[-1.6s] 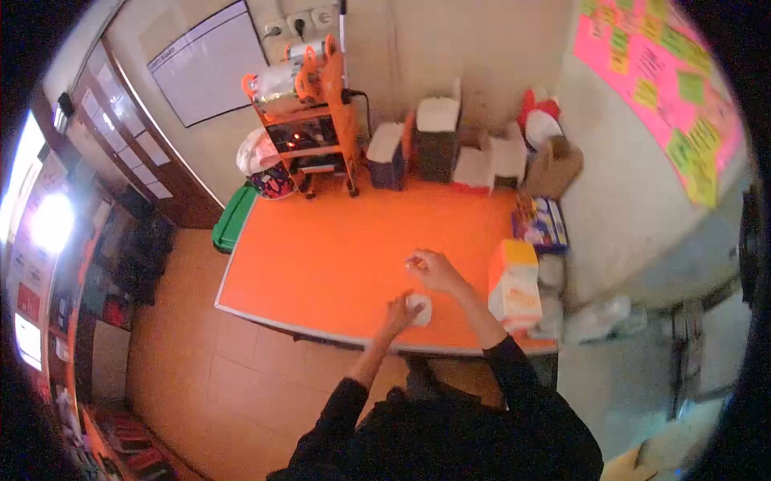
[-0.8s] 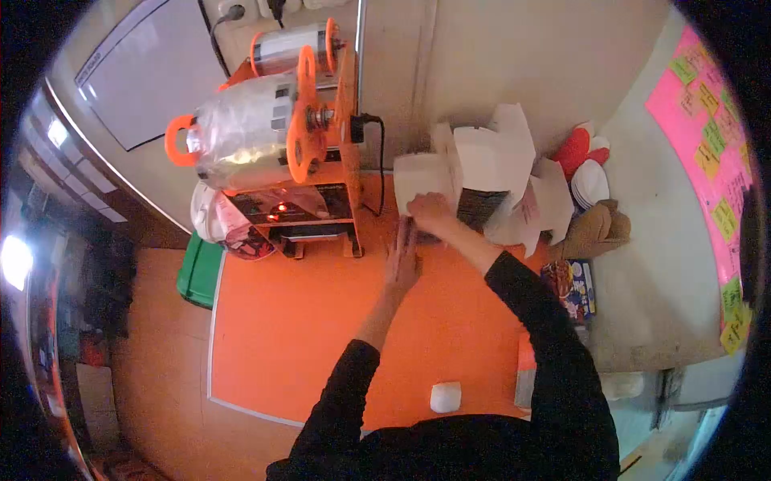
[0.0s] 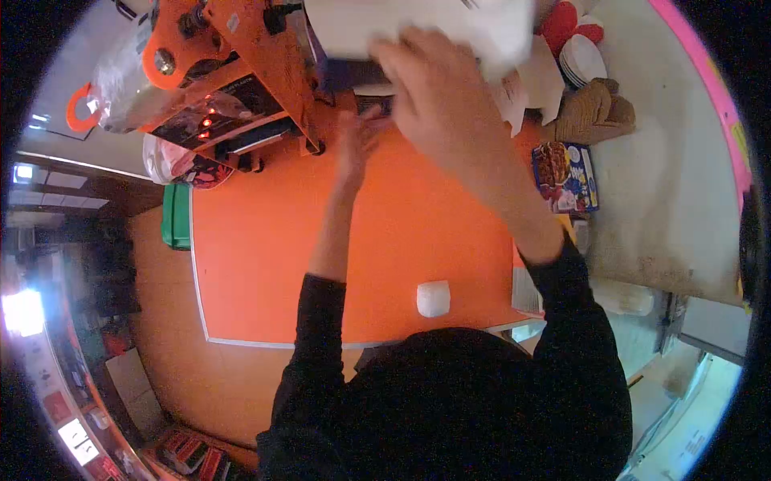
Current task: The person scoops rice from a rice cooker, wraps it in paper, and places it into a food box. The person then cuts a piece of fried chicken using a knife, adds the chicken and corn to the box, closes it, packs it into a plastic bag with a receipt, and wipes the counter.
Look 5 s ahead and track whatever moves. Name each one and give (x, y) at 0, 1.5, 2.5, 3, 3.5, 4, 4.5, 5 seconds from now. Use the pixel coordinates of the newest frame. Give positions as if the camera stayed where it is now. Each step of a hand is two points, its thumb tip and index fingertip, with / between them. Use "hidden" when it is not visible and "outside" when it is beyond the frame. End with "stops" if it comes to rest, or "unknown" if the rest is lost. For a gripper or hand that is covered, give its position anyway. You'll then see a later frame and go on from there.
paper-wrapped rice ball: (432, 298) (201, 475) outside stops
white cardboard food box: (410, 34) (216, 474) outside outside outside stops
left hand: (365, 127)/(363, 105) (235, 461)/(228, 455) outside outside outside outside stops
right hand: (393, 98)/(378, 66) outside/(186, 469) outside outside outside outside outside outside

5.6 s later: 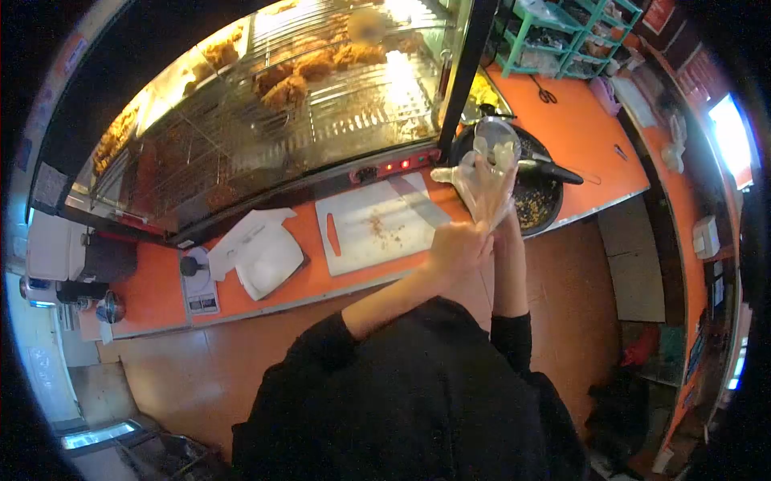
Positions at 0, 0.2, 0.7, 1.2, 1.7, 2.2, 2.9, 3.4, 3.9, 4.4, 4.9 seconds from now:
sliding glass warmer door: (355, 102) (355, 102) (355, 102) (358, 87) (291, 108) (227, 146) stops
fried chicken piece: hidden hidden hidden hidden hidden outside (377, 219) stops
red-handled knife: (419, 203) (419, 203) (419, 203) (419, 203) (419, 203) (419, 203) (428, 211) (420, 222) (402, 240) (388, 243) (380, 241)
left hand: (489, 235)/(475, 237) (485, 233)/(471, 235) (497, 255)/(488, 251) (427, 105)/(453, 87) (347, 105)/(371, 92) (315, 209)/(318, 195) (335, 255)/(324, 234) (348, 240)/(343, 217) (366, 230)/(371, 208) (354, 236)/(356, 214) (344, 234)/(348, 213)
right hand: (479, 172)/(479, 157) (484, 159)/(466, 148) (529, 161)/(496, 138) (546, 118)/(534, 105) outside outside (449, 233)/(461, 228) (437, 246)/(456, 261) (417, 253)/(435, 274) (406, 257)/(422, 278) (403, 271)/(413, 264)

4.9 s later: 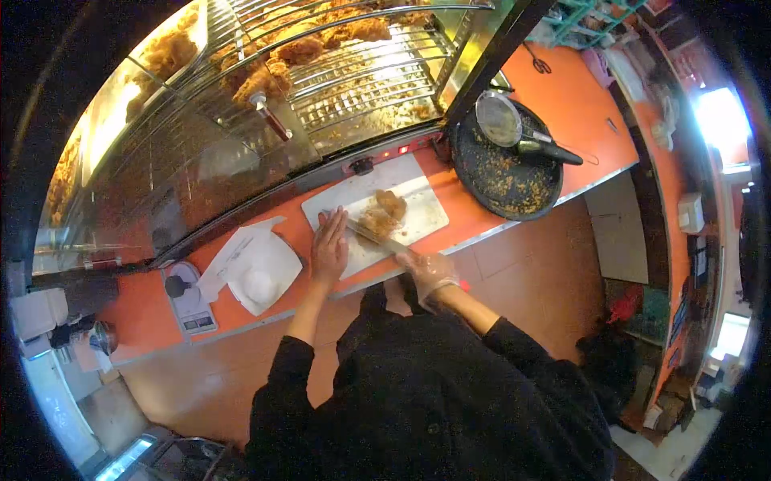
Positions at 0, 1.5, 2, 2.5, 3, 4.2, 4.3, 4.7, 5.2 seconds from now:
white cardboard food box: (258, 267) (258, 267) (258, 267) (251, 272) (245, 272) (263, 298) stops
clear plastic glove: hidden hidden hidden hidden hidden (431, 174) (428, 168) (460, 82) (466, 65)
sliding glass warmer door: (199, 156) (199, 156) (199, 156) (199, 156) (199, 156) (199, 156) (199, 156) (197, 165) (302, 97)
fried chicken piece: (382, 215) (382, 215) (382, 215) (369, 233) (278, 265) (289, 292) stops
red-handled knife: (388, 243) (422, 220) (505, 165) (514, 173) stops
left hand: (345, 237)/(347, 213) (373, 214)/(375, 191) (246, 306)/(229, 312) (247, 281)/(233, 276) (258, 275)/(235, 275) (413, 177)/(445, 163) (405, 174)/(452, 172) (343, 168)/(281, 131) (443, 123)/(427, 82)
right hand: (411, 268)/(418, 257) (465, 241)/(463, 230) (510, 182)/(528, 186) (357, 232)/(359, 216) (287, 286)/(274, 275) (424, 237)/(414, 212) (431, 225)/(418, 199) (478, 97)/(482, 56) (483, 60)/(475, 63)

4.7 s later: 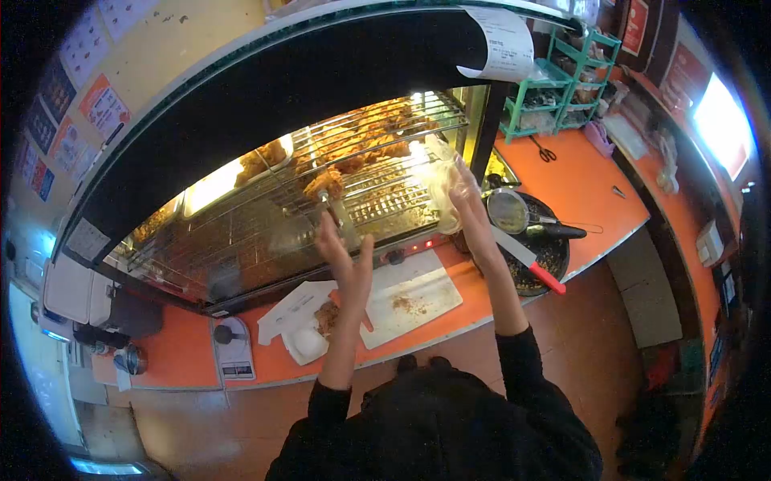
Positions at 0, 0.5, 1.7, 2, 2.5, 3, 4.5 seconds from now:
white cardboard food box: (306, 325) (306, 325) (403, 298) (567, 280) (644, 246) (603, 199) (602, 194)
clear plastic glove: (443, 183) (452, 170) (472, 183) (472, 183) (472, 183) hidden hidden
sliding glass warmer door: (271, 234) (350, 197) (390, 171) hidden hidden hidden hidden
white paper receipt: hidden hidden hidden hidden hidden (734, 253) (737, 296)
left hand: (374, 242)/(337, 216) (440, 213)/(429, 185) (344, 298)/(336, 281) (514, 275)/(501, 257) (616, 249)/(595, 229) (593, 206)/(580, 199) (709, 285)/(710, 276)
right hand: (453, 191)/(459, 162) (462, 165)/(460, 167) (429, 287)/(427, 285) (560, 276)/(549, 267) (646, 248)/(635, 241) (685, 265)/(680, 265) (724, 301)/(730, 297)

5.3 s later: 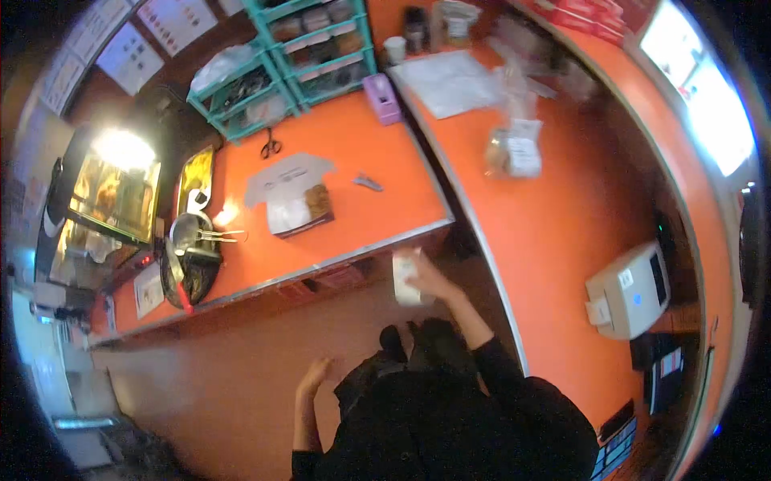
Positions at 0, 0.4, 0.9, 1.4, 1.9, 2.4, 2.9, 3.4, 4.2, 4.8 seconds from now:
white paper receipt: (407, 278) (352, 217) (392, 186) stops
small metal stapler: (367, 183) (367, 183) (394, 162) stops
dark green sauce packet: hidden hidden hidden hidden hidden hidden hidden (315, 191) (295, 205) (297, 202)
left hand: (337, 356)/(340, 357) (359, 237)/(345, 216) (391, 198)/(385, 178) (396, 216)/(383, 175) (398, 215)/(381, 172) (374, 196)/(368, 192) (329, 175)/(326, 172) (309, 183)/(301, 171) (305, 207)/(293, 195) unknown
right hand: (409, 283)/(398, 255) (362, 201)/(362, 173) (395, 168)/(401, 160) (398, 187)/(408, 158) (387, 160)/(393, 159) (341, 89)/(344, 85) (342, 76)/(345, 72) (307, 175)/(308, 174) (326, 53)/(324, 52) unknown

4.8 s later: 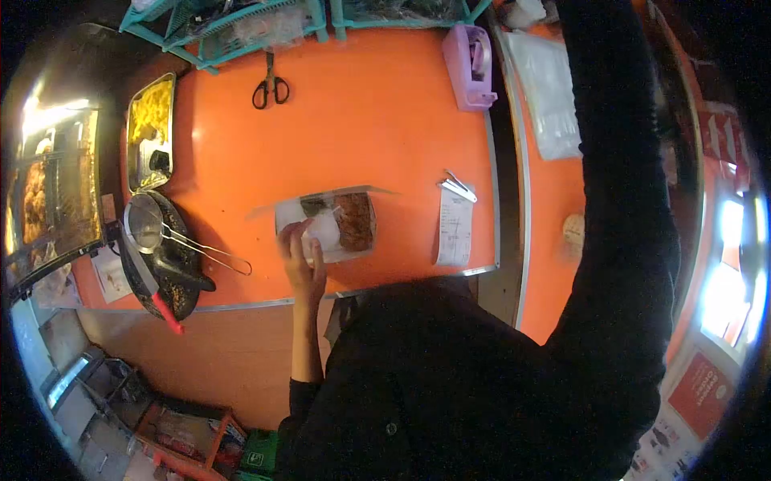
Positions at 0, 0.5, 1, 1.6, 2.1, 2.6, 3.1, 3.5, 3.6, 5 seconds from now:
white cardboard food box: (326, 225) (326, 225) (324, 226) (308, 221) stops
orange-brown sauce packet: hidden (340, 161) (314, 216) (287, 231) hidden hidden hidden hidden hidden hidden
small black scoop cup: (159, 160) (159, 160) (159, 160) (159, 160) (159, 160) (152, 146) (166, 134) (160, 167) (160, 172) (288, 224)

